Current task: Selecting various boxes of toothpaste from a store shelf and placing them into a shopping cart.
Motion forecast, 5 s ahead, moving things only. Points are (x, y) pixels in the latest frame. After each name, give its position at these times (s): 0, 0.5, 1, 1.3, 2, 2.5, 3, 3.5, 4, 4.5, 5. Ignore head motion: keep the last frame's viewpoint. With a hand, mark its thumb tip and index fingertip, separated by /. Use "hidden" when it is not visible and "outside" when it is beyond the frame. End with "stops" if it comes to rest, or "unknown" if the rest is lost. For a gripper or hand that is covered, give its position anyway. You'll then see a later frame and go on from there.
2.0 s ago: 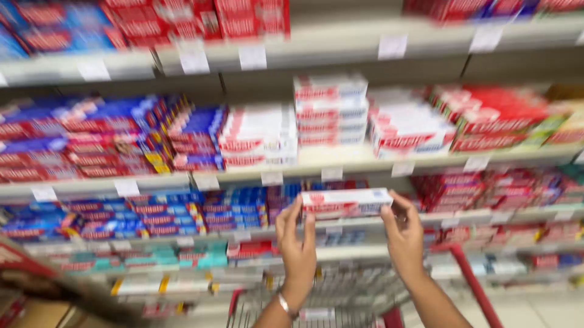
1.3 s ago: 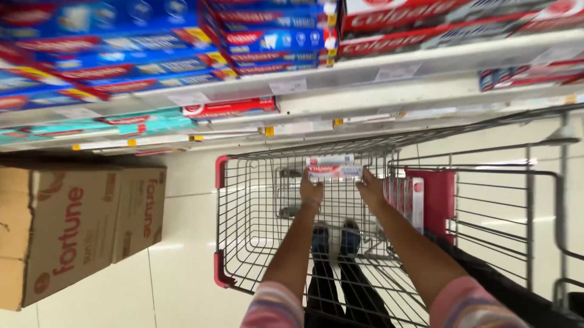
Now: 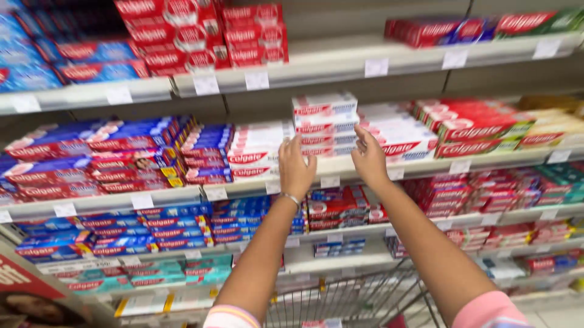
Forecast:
white Colgate Sensitive toothpaste box: (326, 126) (320, 136) (324, 259) outside (324, 316) (313, 319) (313, 319) (313, 319) (313, 319) (313, 319) hidden
white Colgate Sensitive toothpaste box: (327, 140) (327, 140) (327, 140) (327, 140) (327, 140) (327, 140) (327, 140) (306, 156) (313, 217) outside outside
left hand: (311, 155)/(299, 134) (309, 147)/(287, 130) (311, 280)/(295, 256) outside outside/(301, 318) (320, 303)/(319, 290) (302, 170)/(306, 152) (294, 151)/(293, 142) (295, 222)/(281, 200) outside outside/(297, 327)
right hand: (355, 150)/(358, 125) (340, 140)/(350, 120) (358, 266)/(364, 255) outside outside/(344, 313) (335, 307)/(332, 289) (325, 165)/(321, 149) (329, 159)/(325, 140) (341, 224)/(355, 198) outside outside

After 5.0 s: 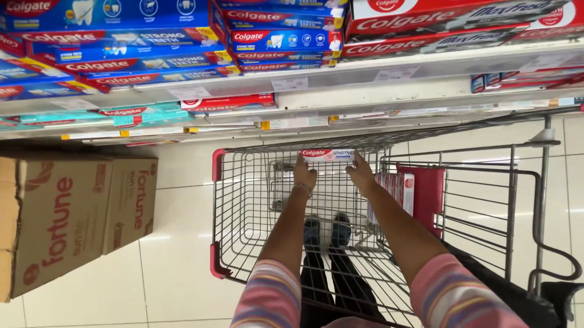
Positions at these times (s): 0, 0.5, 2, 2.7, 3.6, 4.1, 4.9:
white Colgate Sensitive toothpaste box: (328, 155) (327, 178) (327, 178) (327, 178) (327, 178) hidden hidden
white Colgate Sensitive toothpaste box: hidden hidden hidden hidden (343, 181) (336, 161) (341, 167)
left hand: (311, 170)/(299, 149) (351, 165)/(348, 146) unknown
right hand: (347, 169)/(354, 151) (369, 182)/(367, 160) unknown

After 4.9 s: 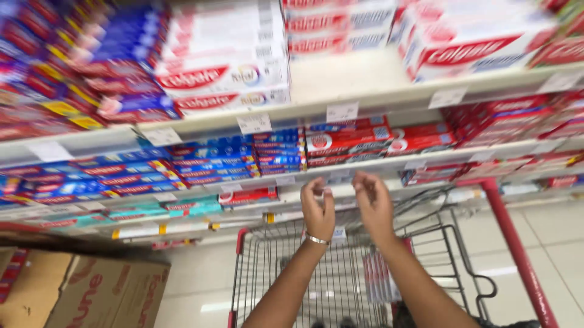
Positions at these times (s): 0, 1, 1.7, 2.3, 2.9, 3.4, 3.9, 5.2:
white Colgate Sensitive toothpaste box: hidden (369, 29) (325, 240) (322, 232) (322, 232) (322, 232) (322, 232) hidden
white Colgate Sensitive toothpaste box: (339, 3) (339, 3) (339, 3) (339, 3) (339, 3) (376, 36) (326, 237) (324, 225)
left hand: (327, 190)/(320, 180) (312, 72)/(288, 29) (313, 258)/(301, 243) (316, 230)/(308, 219) (302, 28)/outside (326, 90)/(303, 47) (305, 250)/(293, 230) (338, 135)/(343, 114)
right hand: (357, 186)/(357, 176) (423, 37)/(453, 8) (342, 250)/(349, 235) (342, 243)/(338, 231) (394, 13)/outside (432, 57)/(459, 38) (353, 242)/(355, 233) (360, 130)/(359, 122)

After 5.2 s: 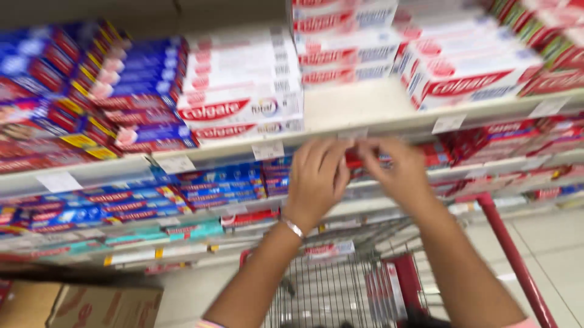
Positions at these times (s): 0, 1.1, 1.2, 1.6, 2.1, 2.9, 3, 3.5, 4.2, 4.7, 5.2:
white Colgate Sensitive toothpaste box: (347, 49) (383, 81) (377, 160) (320, 256) (323, 251) (328, 248) stops
white Colgate Sensitive toothpaste box: (347, 74) (347, 74) (347, 74) hidden hidden hidden hidden (344, 65) (361, 68) (341, 268) (330, 308)
left hand: (342, 160)/(347, 142) (321, 103)/(328, 67) (326, 185)/(309, 154) (303, 265)/(292, 258) (307, 269)/(297, 254) (307, 263)/(296, 256) (311, 248)/(304, 238) (346, 87)/(348, 58) (347, 79)/(353, 50) (322, 279)/(300, 262) (313, 312)/(306, 306)
right hand: (362, 154)/(361, 145) (437, 111)/(450, 63) (421, 186)/(434, 153) (342, 261)/(344, 251) (346, 259)/(346, 247) (348, 257)/(353, 245) (347, 247)/(346, 232) (365, 70)/(359, 46) (371, 84)/(377, 55) (366, 268)/(374, 251) (347, 312)/(348, 302)

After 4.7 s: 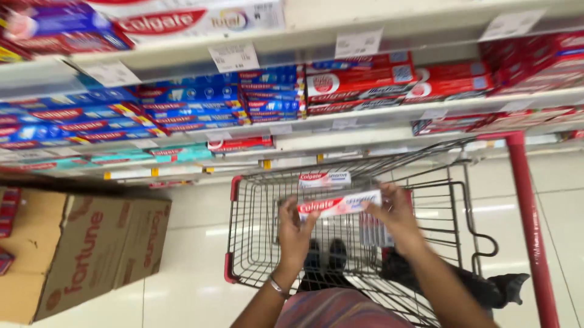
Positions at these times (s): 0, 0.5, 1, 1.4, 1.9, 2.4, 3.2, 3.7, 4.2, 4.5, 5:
white Colgate Sensitive toothpaste box: (339, 204) (327, 228) (339, 211) (322, 195) (322, 195) (322, 195) (322, 195) hidden hidden hidden hidden
white Colgate Sensitive toothpaste box: outside outside outside outside outside outside (323, 215) (328, 203) (329, 199) (325, 199) (317, 197)
left hand: (319, 213)/(297, 195) (310, 231)/(304, 225) (326, 217)/(315, 208) (329, 214)/(318, 200) (343, 36)/outside outside (309, 229)/(293, 213) (313, 214)/(303, 204) (318, 215)/(303, 204) (315, 194)/(313, 188) outside
right hand: (366, 206)/(377, 189) (342, 233)/(344, 224) (352, 215)/(355, 209) (339, 214)/(341, 207) outside outside (343, 224)/(349, 213) (345, 212)/(349, 200) (347, 214)/(352, 199) (332, 200)/(324, 191) outside

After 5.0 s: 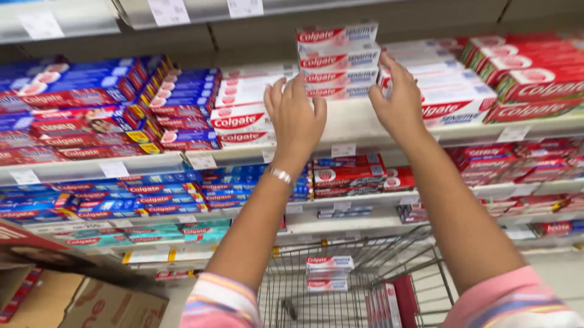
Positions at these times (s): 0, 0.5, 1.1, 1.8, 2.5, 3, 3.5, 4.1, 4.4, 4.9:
white Colgate Sensitive toothpaste box: (339, 59) (342, 67) (389, 222) (385, 318) (387, 303) (391, 281) (391, 281) hidden hidden hidden
white Colgate Sensitive toothpaste box: (337, 36) (337, 36) (337, 36) (337, 36) (337, 36) (337, 36) (341, 35) (400, 275) (387, 310) (387, 314)
left hand: (317, 95)/(303, 70) (325, 80)/(303, 70) (382, 226)/(375, 195) (380, 311)/(379, 287) (364, 256)/(362, 235) (307, 76)/(279, 52) (321, 62)/(307, 39) (387, 277)/(386, 247) (375, 305)/(376, 280) (377, 314)/(374, 284)
right hand: (375, 85)/(381, 54) (376, 70)/(386, 48) (408, 251)/(408, 241) outside (377, 283)/(390, 270) (360, 64)/(380, 32) (368, 43)/(386, 18) (402, 316)/(405, 306) outside outside

